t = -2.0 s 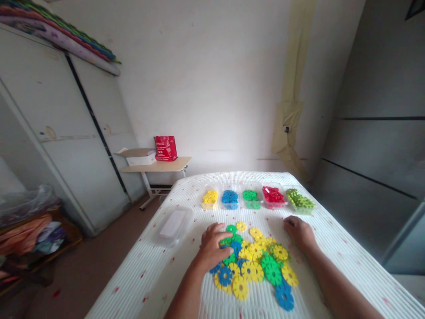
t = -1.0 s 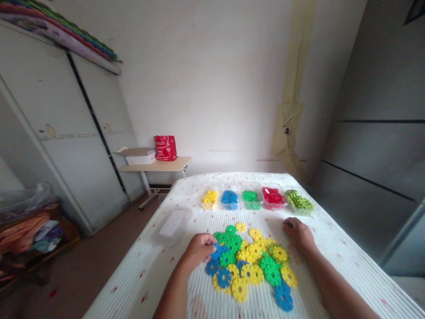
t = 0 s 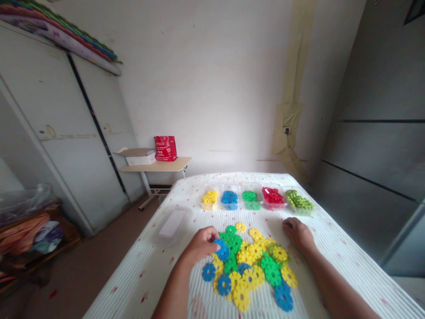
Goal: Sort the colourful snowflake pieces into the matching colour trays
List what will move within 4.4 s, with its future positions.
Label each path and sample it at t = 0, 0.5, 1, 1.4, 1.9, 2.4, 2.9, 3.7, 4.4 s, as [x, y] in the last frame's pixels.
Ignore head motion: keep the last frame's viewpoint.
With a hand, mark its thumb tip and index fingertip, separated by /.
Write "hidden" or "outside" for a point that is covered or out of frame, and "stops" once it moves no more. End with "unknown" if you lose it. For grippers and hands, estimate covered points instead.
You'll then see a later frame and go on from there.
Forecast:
yellow snowflake piece: [254, 234] [254, 234] [255, 232] [244, 222] [243, 228] hidden hidden hidden hidden
left hand: [218, 247]/[218, 241] [223, 210]/[221, 207] [203, 229]/[203, 229] [206, 230]/[204, 229] [205, 229]/[205, 229] [204, 230]/[204, 229] [221, 238]/[217, 235] [214, 238]/[213, 236] [236, 209]/[235, 206]
right hand: [286, 225]/[283, 226] [286, 225]/[283, 227] [257, 231]/[258, 229] [250, 223]/[246, 219] [242, 229]/[239, 223] [242, 203]/[240, 206] [287, 224]/[286, 226] stops

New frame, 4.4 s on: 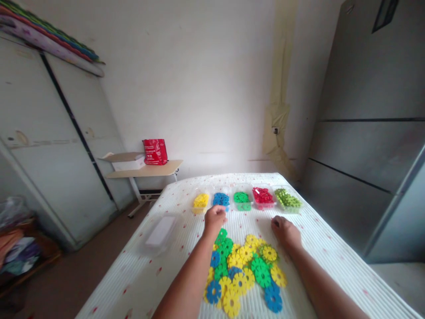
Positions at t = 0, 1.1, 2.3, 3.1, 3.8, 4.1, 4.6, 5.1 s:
yellow snowflake piece: [269, 253] [270, 253] [264, 228] [264, 228] [264, 228] [264, 228] [263, 226] [251, 240]
left hand: [226, 212]/[225, 210] [196, 239]/[197, 238] [195, 238]/[196, 237] unknown
right hand: [275, 225]/[274, 227] [274, 259]/[274, 251] [273, 231]/[272, 226] [281, 243]/[281, 233] [292, 190]/[293, 192] [276, 220]/[276, 225] [266, 227]/[265, 227] [258, 243]/[252, 238]

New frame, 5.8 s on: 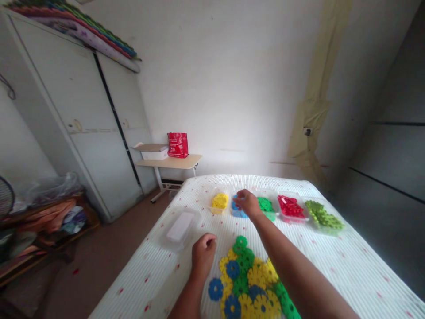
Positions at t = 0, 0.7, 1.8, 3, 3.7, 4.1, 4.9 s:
yellow snowflake piece: hidden hidden [285, 262] [274, 260] [274, 261] [277, 262] hidden
left hand: [214, 241]/[217, 240] [237, 249]/[241, 235] unknown
right hand: [235, 201]/[236, 198] [297, 235]/[294, 238] [296, 237]/[292, 239] [283, 266]/[271, 261] [286, 266]/[272, 256] [284, 264]/[281, 259] [263, 221]/[262, 220]

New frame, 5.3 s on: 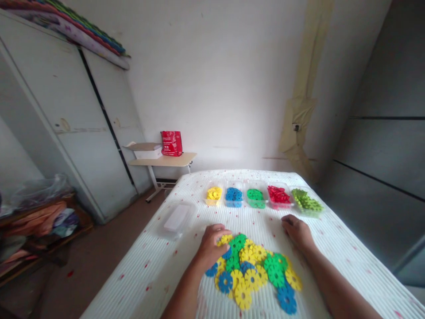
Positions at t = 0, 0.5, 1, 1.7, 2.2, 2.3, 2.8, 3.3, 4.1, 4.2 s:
green snowflake piece: [235, 243] [233, 241] [237, 229] hidden hidden hidden hidden hidden hidden hidden
green snowflake piece: [241, 239] [241, 239] [241, 239] [241, 239] [241, 239] [241, 239] [252, 224] [255, 194] hidden hidden
left hand: [226, 245]/[231, 233] [233, 249]/[237, 238] [234, 231]/[235, 232] [232, 212]/[235, 212] [212, 234]/[215, 234] [211, 234]/[214, 234] [211, 234]/[214, 234] [210, 234]/[213, 234] [217, 238]/[221, 237] [217, 238]/[221, 237]
right hand: [285, 223]/[282, 222] [284, 225]/[279, 224] [283, 225]/[279, 225] [283, 225]/[278, 225] [246, 237]/[246, 232] [241, 244]/[243, 236] [253, 223]/[257, 225] [265, 196]/[266, 194] [260, 240]/[250, 235] [259, 242]/[250, 238]

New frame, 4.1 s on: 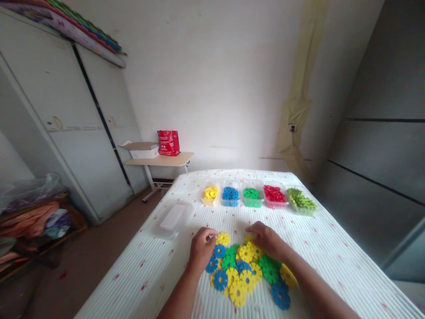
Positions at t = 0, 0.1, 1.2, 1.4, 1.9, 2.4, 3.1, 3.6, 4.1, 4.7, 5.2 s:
yellow snowflake piece: [250, 240] [250, 239] [254, 246] [255, 245] [241, 232] [211, 188] hidden hidden hidden hidden hidden
yellow snowflake piece: [223, 238] [223, 238] [223, 238] [223, 238] [223, 238] [223, 238] [224, 239] [216, 192] hidden hidden hidden
right hand: [256, 238]/[246, 234] [254, 240]/[246, 237] [257, 256]/[251, 244] [259, 254]/[257, 245] [239, 227]/[241, 224] [228, 195]/[230, 192] [276, 223]/[272, 222] [276, 223]/[272, 223] [276, 224]/[272, 224] [276, 265]/[266, 248] unknown

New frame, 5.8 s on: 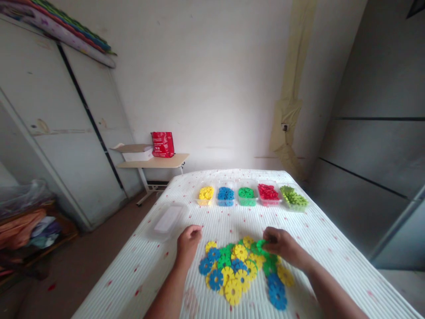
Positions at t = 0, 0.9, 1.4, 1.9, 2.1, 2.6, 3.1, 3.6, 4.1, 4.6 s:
green snowflake piece: [263, 245] [268, 239] [269, 239] [268, 241] [267, 241] [246, 188] stops
yellow snowflake piece: [286, 276] [286, 276] [286, 276] [286, 276] [286, 276] [286, 276] [286, 276] [282, 273] [282, 257] [278, 242]
right hand: [267, 249]/[268, 248] [271, 239]/[267, 236] [270, 237]/[270, 237] [272, 243]/[266, 237] [270, 245]/[271, 243] [255, 193]/[259, 191] [278, 235]/[277, 236] [287, 282]/[269, 252] [284, 264]/[284, 258] [275, 237]/[277, 243]

